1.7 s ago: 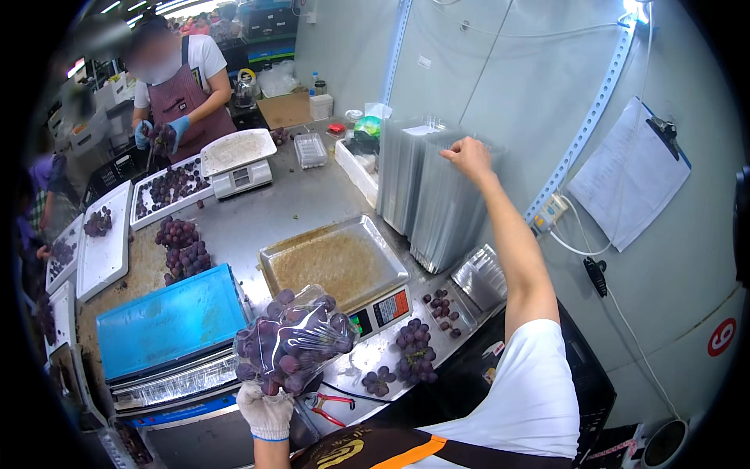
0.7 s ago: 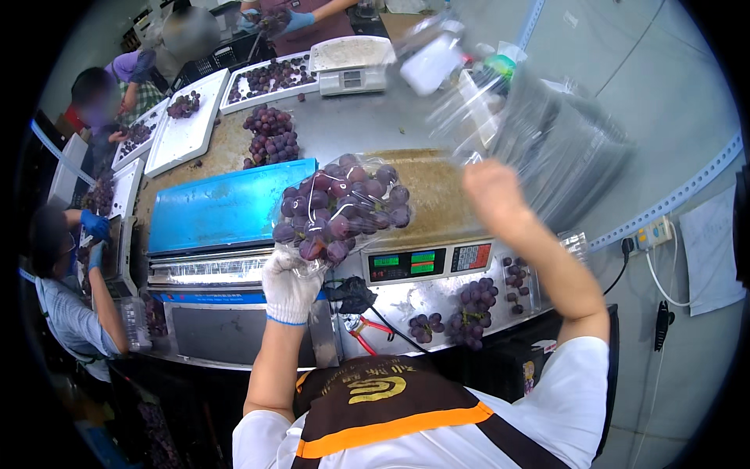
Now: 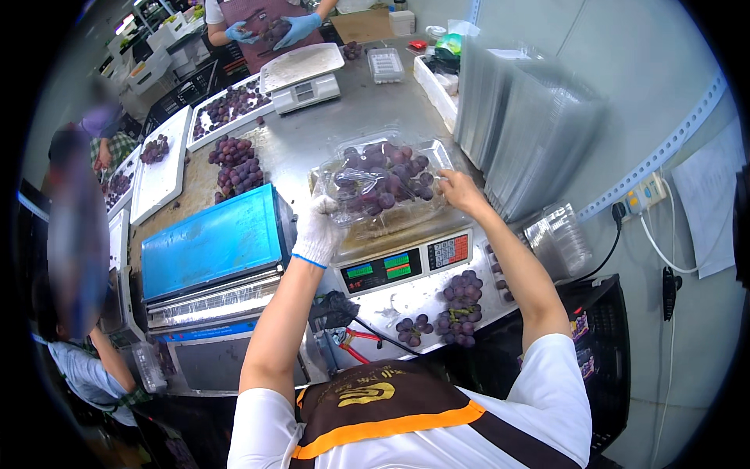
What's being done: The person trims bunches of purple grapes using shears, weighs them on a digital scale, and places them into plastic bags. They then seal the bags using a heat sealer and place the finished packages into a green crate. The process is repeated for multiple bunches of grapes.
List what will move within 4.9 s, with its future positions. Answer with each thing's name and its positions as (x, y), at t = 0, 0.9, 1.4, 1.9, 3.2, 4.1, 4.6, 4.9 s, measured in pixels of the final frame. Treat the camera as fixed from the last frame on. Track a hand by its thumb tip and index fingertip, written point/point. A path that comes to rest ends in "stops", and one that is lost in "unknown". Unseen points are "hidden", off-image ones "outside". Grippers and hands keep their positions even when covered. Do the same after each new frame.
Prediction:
film-wrapped tray of purple grapes: (380, 178) (407, 198) (404, 204) (400, 200) (397, 195) (400, 201) (427, 257) (465, 435)
clear clamshell box with purple label: (384, 182) (400, 188) (399, 194) (397, 192) (396, 190) (399, 195) (426, 251) (467, 434)
left hand: (334, 208)/(332, 171) (366, 212)/(359, 180) (360, 226)/(354, 210) (353, 209)/(351, 196) (354, 209)/(352, 213) (363, 233)/(365, 230) (339, 260)/(354, 243) (378, 385)/(401, 358)
right hand: (440, 182)/(439, 172) (451, 199)/(443, 190) (451, 205)/(444, 196) (450, 209)/(443, 201) (451, 184)/(451, 164) (455, 206)/(450, 214) (470, 222)/(464, 235) (460, 422)/(496, 370)

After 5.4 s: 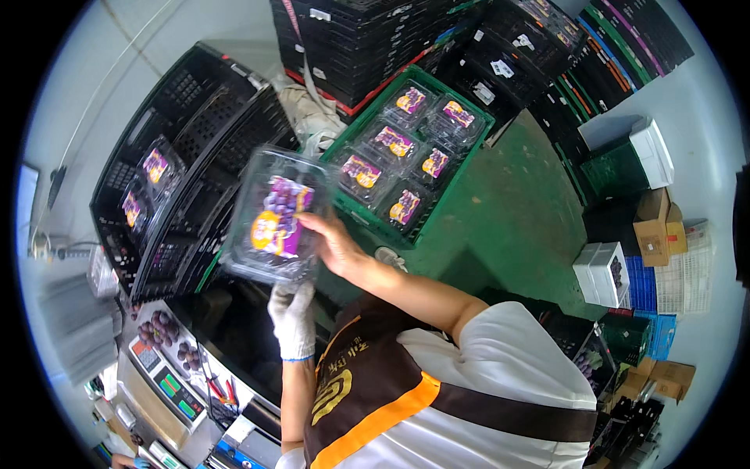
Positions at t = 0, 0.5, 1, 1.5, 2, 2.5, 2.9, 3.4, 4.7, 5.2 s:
film-wrapped tray of purple grapes: (279, 219) (437, 160) (433, 153) (435, 155) (436, 157) hidden hidden hidden hidden hidden
clear clamshell box with purple label: (279, 216) (436, 159) (433, 153) (435, 154) (435, 156) hidden hidden hidden hidden hidden
left hand: (306, 284)/(300, 281) (432, 198)/(434, 196) (429, 195)/(428, 192) (427, 206)/(418, 202) (370, 249)/(366, 249) (335, 356)/(330, 350) (341, 407)/(334, 399) outside outside outside
right hand: (303, 218)/(303, 195) (442, 163)/(470, 175) (425, 186)/(448, 172) (421, 180)/(427, 156) (413, 202)/(406, 177) (383, 354)/(376, 372) (367, 405)/(364, 409) outside (216, 463)/(217, 463) outside

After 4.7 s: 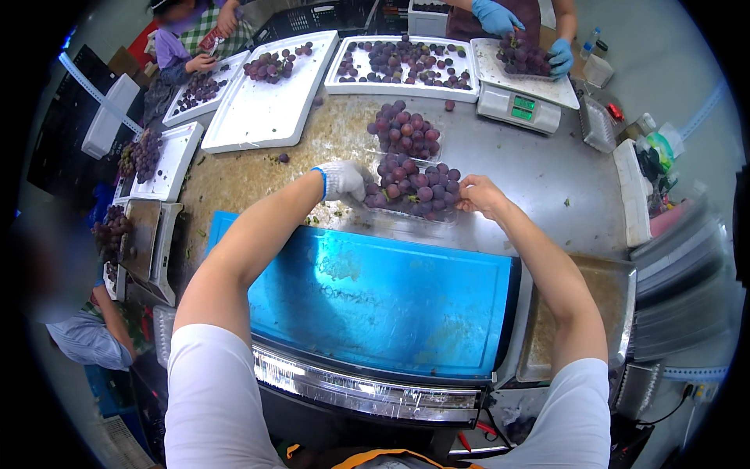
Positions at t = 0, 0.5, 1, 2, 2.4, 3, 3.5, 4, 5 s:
clear tray of purple grapes: (414, 190) (403, 193) (334, 286) (314, 320) stops
clear cling film: (363, 393) (363, 393) (363, 393) (363, 393) (363, 393) (329, 374) (340, 361) (249, 450) (339, 311)
left hand: (360, 199)/(373, 188) (309, 222)/(336, 190) (261, 309)/(274, 287) unknown
right hand: (458, 193)/(456, 191) (481, 197)/(480, 194) (406, 284)/(405, 279) (438, 328)/(438, 315) (433, 348)/(435, 336) (472, 402)/(488, 391) (446, 388)/(452, 396) outside (431, 324)/(432, 302)

